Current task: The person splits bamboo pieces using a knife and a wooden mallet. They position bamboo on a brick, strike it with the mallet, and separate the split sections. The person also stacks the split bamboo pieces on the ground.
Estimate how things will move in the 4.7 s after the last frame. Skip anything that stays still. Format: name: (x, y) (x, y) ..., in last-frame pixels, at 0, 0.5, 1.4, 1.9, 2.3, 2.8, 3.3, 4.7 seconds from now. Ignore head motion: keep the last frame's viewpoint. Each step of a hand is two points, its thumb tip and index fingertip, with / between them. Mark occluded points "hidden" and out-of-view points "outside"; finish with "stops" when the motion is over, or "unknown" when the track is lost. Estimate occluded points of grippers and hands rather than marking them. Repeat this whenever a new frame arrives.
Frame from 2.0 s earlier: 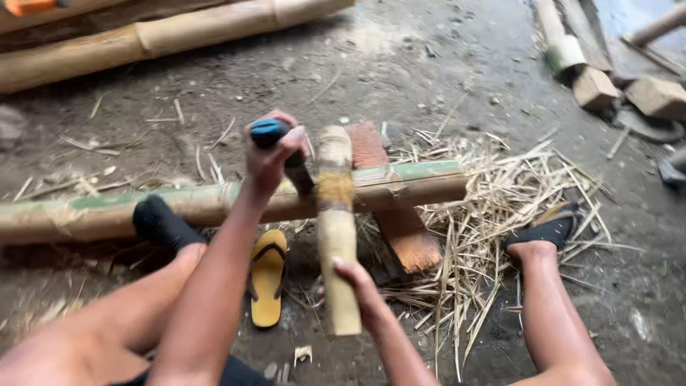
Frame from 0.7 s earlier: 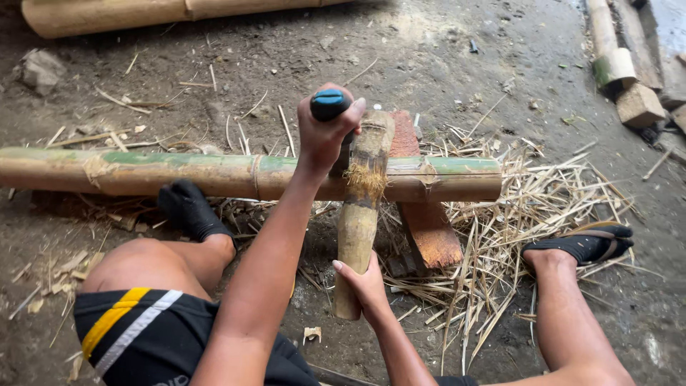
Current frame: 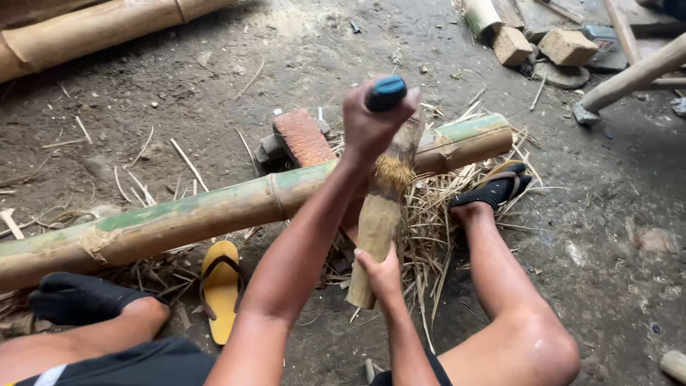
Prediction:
knife with black and blue handle: (384, 107) (367, 111) (317, 126) (275, 158) (313, 157) (263, 135) (274, 150) (245, 169)
wooden mallet: (384, 209) (376, 198) (610, 181) (652, 298) (362, 237) (568, 185) (620, 255) (543, 222)
green bamboo pole: (252, 204) (284, 186) (279, 194) stops
left hand: (413, 91)/(399, 97) (392, 69)/(388, 63) (300, 88)/(300, 86) (242, 120)/(249, 118) (338, 103)/(333, 99) (245, 100)/(247, 100) (263, 116)/(268, 113) (253, 128)/(250, 127)
right hand: (356, 251)/(374, 235) (343, 242)/(373, 228) (500, 220)/(481, 212) (650, 260)/(613, 239) (384, 280)/(361, 275) (390, 217)/(378, 212) (540, 246)/(521, 231) (516, 258)/(471, 232)

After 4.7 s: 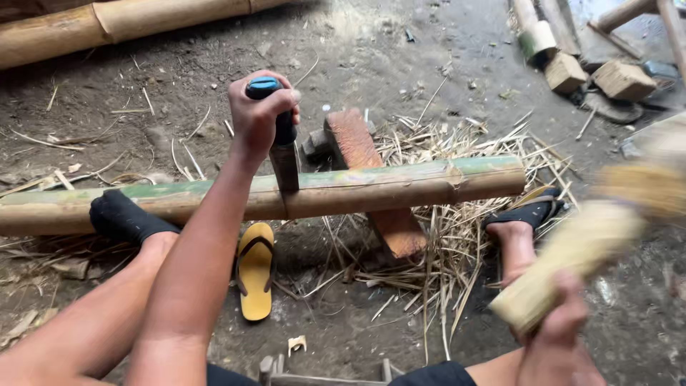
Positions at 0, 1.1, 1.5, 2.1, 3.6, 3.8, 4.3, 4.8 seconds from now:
knife with black and blue handle: (281, 137) (274, 150) (289, 170) (429, 105) (362, 100) (407, 88) (297, 114) (261, 111)
wooden mallet: (595, 231) (321, 220) (341, 245) (429, 200) outside (404, 184) (666, 240) (584, 193)
green bamboo pole: (257, 196) (295, 181) (301, 197) (427, 165) (391, 151) stops
left hand: (293, 93)/(291, 93) (280, 105)/(281, 97) (300, 138)/(294, 139) (475, 40)/(466, 45) (363, 49)/(358, 56) (438, 41)/(428, 46) (261, 73)/(264, 73) (223, 68)/(224, 64)
right hand: (558, 264)/(509, 230) (315, 260)/(313, 251) (334, 303)/(347, 283) (398, 250)/(412, 241) outside/(675, 224) (418, 213)/(388, 212) (488, 202)/(474, 196) (523, 237)/(503, 230)

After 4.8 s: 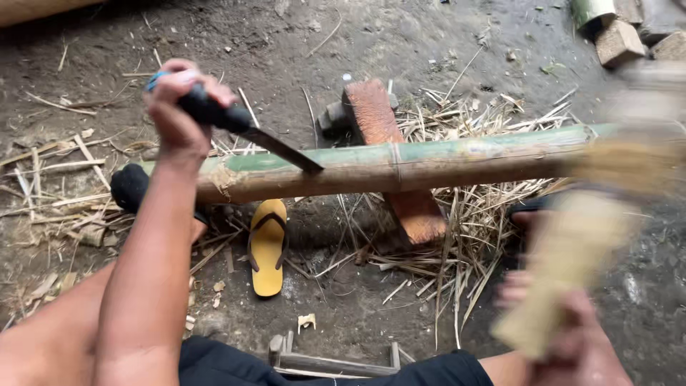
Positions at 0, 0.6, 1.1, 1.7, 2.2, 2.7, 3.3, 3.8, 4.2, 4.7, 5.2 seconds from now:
knife with black and blue handle: (238, 123) (216, 119) (221, 108) (255, 108) (401, 79) (336, 111) (325, 91) (296, 82) (261, 92) (261, 81) (257, 60)
wooden mallet: (595, 214) (441, 190) (291, 190) (324, 222) (398, 200) (370, 192) (368, 192) (401, 188) (639, 188) (630, 228) (352, 153)
green bamboo pole: (381, 168) (381, 168) (381, 168) (379, 164) (459, 140) (458, 138) (434, 142) (438, 117) stops
left hand: (192, 76)/(194, 71) (159, 69)/(170, 66) (208, 91)/(205, 83) (245, 38)/(239, 50) (439, 48)/(427, 54) (340, 57)/(337, 68) (335, 24)/(337, 43) (277, 29)/(286, 36) (213, 43)/(230, 53) (235, 32)/(240, 36) outside/(234, 12)
right hand: (526, 259)/(504, 248) (442, 260)/(429, 254) (283, 253)/(280, 250) (317, 289)/(335, 267) (369, 252)/(379, 240) (355, 253)/(376, 240) (339, 247)/(367, 234) (384, 255)/(396, 236) (445, 193)/(455, 179) (508, 220)/(501, 215) (348, 218)/(346, 218)

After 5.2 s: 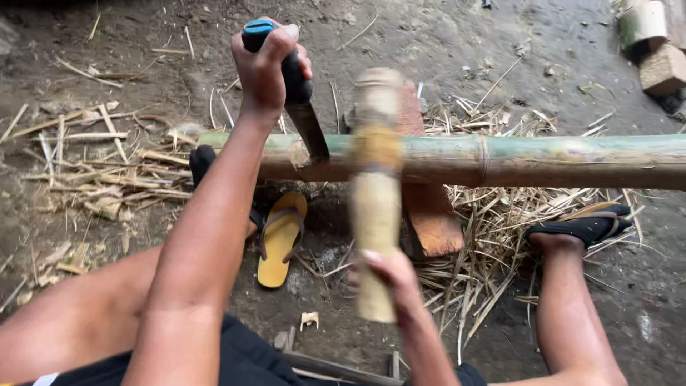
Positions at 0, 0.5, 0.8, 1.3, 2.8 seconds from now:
knife with black and blue handle: (296, 94) (295, 93) (236, 124) (288, 117) (276, 104)
wooden mallet: (376, 193) (339, 196) (560, 203) (375, 199) (528, 203)
left hand: (281, 32)/(279, 43) (239, 21)/(250, 46) (165, 80)/(185, 89) (260, 64)/(263, 69) (260, 45)/(263, 54)
right hand: (369, 263)/(361, 257) (348, 228)/(347, 218) (501, 295)/(490, 274) (362, 256)/(360, 257) (495, 270)/(471, 252)

